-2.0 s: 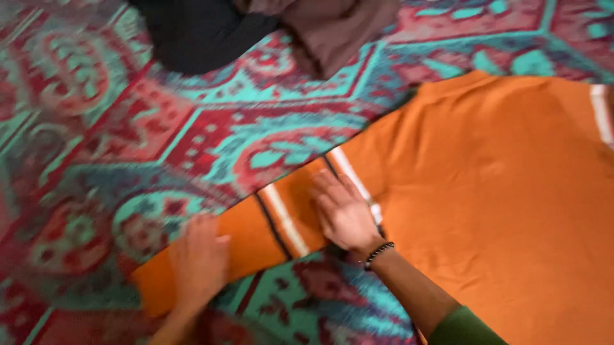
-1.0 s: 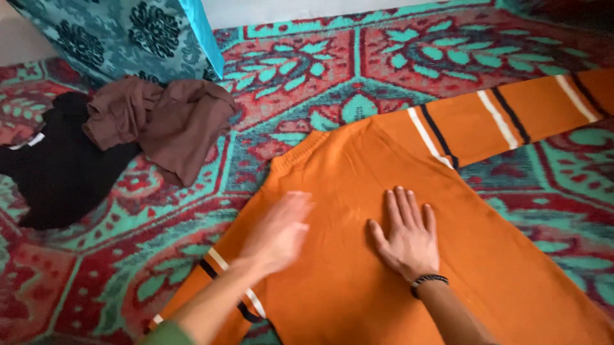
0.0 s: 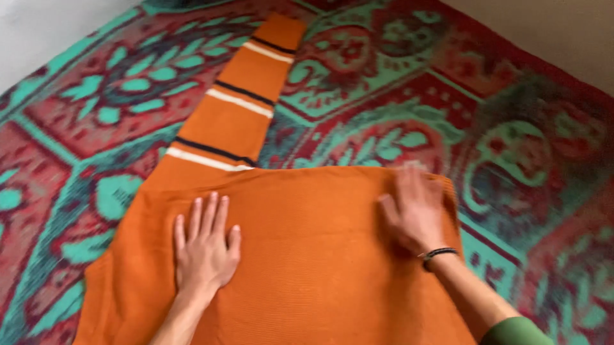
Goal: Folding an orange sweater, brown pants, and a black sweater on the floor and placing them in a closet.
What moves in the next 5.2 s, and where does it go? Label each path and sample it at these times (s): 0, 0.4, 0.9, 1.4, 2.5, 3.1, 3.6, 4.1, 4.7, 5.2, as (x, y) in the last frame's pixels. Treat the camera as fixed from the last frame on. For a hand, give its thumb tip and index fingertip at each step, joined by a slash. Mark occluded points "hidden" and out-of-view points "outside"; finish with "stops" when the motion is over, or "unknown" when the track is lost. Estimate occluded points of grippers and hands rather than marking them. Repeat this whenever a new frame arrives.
orange sweater with black and white stripes: (288, 264) (288, 264) (288, 264) (288, 264) (291, 287) (288, 306) (282, 304) (285, 313) (285, 291) (305, 307)
left hand: (236, 231)/(223, 197) (235, 232)/(223, 200) (234, 233)/(223, 202) (260, 220)/(285, 190) (248, 264)/(251, 260) (258, 317)/(260, 335) (285, 317)/(277, 332) (335, 273)/(327, 242) (180, 236)/(167, 226) (147, 338)/(173, 302)
right hand: (384, 199)/(400, 170) (403, 216)/(403, 190) (376, 195)/(376, 170) (392, 192)/(388, 168) (445, 258)/(442, 245) (462, 286)/(460, 274) (451, 298)/(454, 288) (416, 255)/(434, 225) (247, 221)/(267, 216) (249, 296)/(240, 274)

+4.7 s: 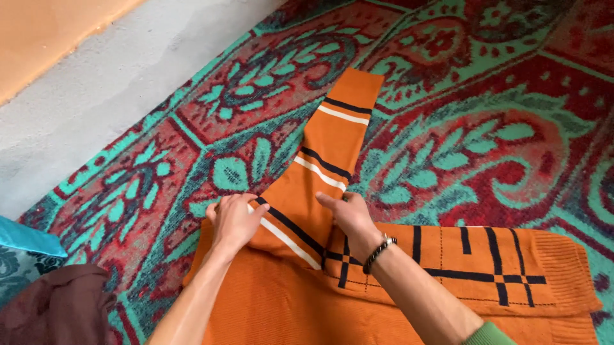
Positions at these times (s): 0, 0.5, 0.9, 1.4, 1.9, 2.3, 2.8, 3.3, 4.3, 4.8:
orange sweater with black and white stripes: (355, 283) (373, 299) (380, 293) (376, 299) (379, 300) (378, 314) (364, 304) stops
left hand: (266, 208)/(257, 200) (236, 280)/(256, 257) (278, 262)/(276, 253) (256, 241)/(255, 218) outside (304, 334)/(324, 296) (252, 275)/(253, 250) (268, 240)/(274, 236) (272, 226)/(288, 204) (276, 221)/(268, 202)
right hand: (318, 195)/(338, 198) (313, 257)/(308, 237) outside/(276, 326) (335, 264)/(344, 225) outside (321, 330)/(331, 281) (472, 264)/(496, 269) (517, 258)/(516, 272) (513, 252)/(525, 223) (396, 271)/(408, 230)

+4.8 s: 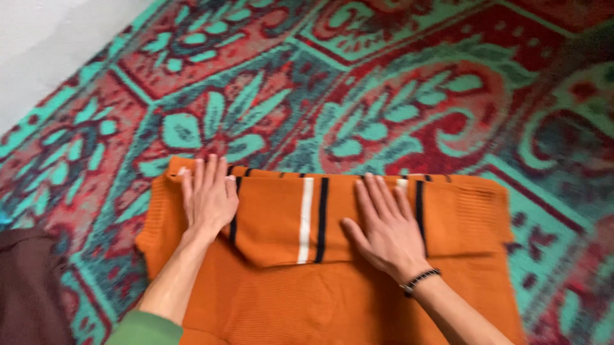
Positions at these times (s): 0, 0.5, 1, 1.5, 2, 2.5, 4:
orange sweater with black and white stripes: (326, 259) (319, 264) (309, 280) (313, 269) (321, 225) (318, 222) (322, 240)
left hand: (231, 179)/(222, 160) (343, 222)/(339, 190) outside/(291, 344) (227, 344)/(237, 326) (251, 196)/(245, 189) (354, 214)/(348, 182) (215, 214)/(233, 193)
right hand: (344, 221)/(358, 183) (442, 222)/(467, 188) outside/(418, 340) (486, 320)/(470, 306) (461, 191)/(461, 182) (376, 215)/(381, 183) (294, 218)/(285, 219)

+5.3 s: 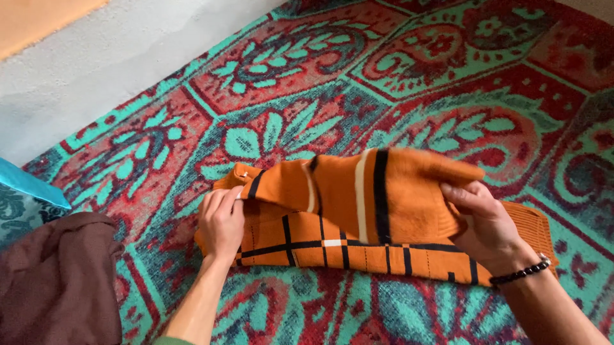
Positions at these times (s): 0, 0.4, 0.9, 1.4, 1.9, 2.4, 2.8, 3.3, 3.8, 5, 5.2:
orange sweater with black and white stripes: (365, 220) (370, 230) (372, 231) (370, 234) (365, 234) (359, 231) (351, 227) (343, 231) (344, 227) (343, 225) (336, 226)
left hand: (237, 198)/(240, 186) (238, 225)/(240, 216) (231, 241)/(244, 233) (232, 241)/(243, 228) (219, 235)/(229, 215) (302, 220)/(317, 200) (327, 187)/(328, 181) (346, 198)/(328, 176) (354, 193)/(346, 192) (377, 219)/(375, 189) (380, 218)/(377, 190)
right hand: (444, 189)/(424, 177) (491, 216)/(482, 212) (538, 246)/(532, 241) (327, 203)/(336, 182) (333, 192)/(342, 179) (418, 222)/(424, 214) (441, 223)/(460, 224) (519, 238)/(528, 242) (541, 230)/(552, 231) (475, 221)/(498, 199) (496, 233)/(543, 240)

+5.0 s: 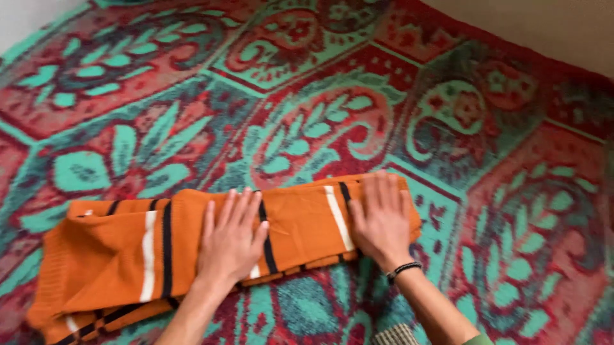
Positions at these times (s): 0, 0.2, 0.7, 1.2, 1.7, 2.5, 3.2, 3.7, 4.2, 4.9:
orange sweater with black and white stripes: (230, 244) (225, 246) (196, 246) (196, 248) (198, 245) (244, 240) (245, 238) (233, 240) (237, 243) (244, 238)
left hand: (267, 225)/(259, 193) (269, 223)/(262, 194) (248, 180)/(287, 175) (247, 208)/(231, 181) (280, 211)/(267, 184) (197, 219)/(181, 200) (240, 210)/(228, 198) (221, 208)/(209, 179) (210, 222)/(198, 194) (189, 292)/(176, 272)
right hand: (353, 202)/(367, 177) (374, 207)/(410, 200) (300, 222)/(311, 197) (281, 234)/(282, 191) (284, 216)/(301, 214) (345, 217)/(352, 213) (268, 224)/(272, 190) (228, 224)/(220, 194) (251, 220)/(266, 174) (222, 273)/(181, 245)

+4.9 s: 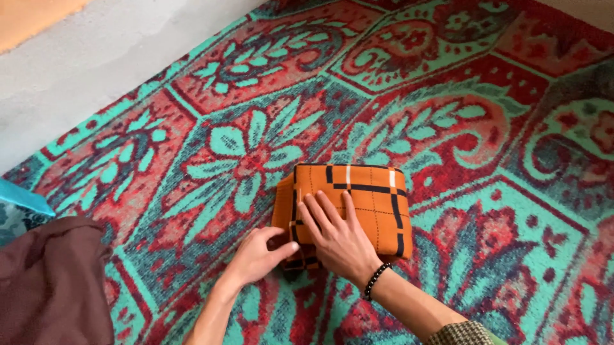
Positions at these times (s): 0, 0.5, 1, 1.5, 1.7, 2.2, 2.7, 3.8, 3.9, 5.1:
orange sweater with black and white stripes: (345, 213) (352, 206) (348, 203) (350, 205) (351, 206) (351, 207) (351, 207) (352, 201) (352, 204) (341, 201)
left hand: (296, 245)/(284, 230) (324, 237)/(307, 221) (302, 235)/(299, 229) (298, 248)/(307, 224) (293, 235)/(292, 225) (303, 244)/(291, 237) (305, 230)/(301, 207) (305, 233)/(320, 226) (293, 195)/(300, 191) (305, 202)/(300, 195)
right hand: (323, 238)/(299, 204) (349, 228)/(344, 192) (378, 205)/(391, 177) (365, 210)/(381, 184) (362, 214)/(375, 189) (363, 218)/(372, 192) (359, 217)/(371, 193) (380, 205)/(399, 182) (350, 235)/(350, 201) (353, 192)/(355, 192)

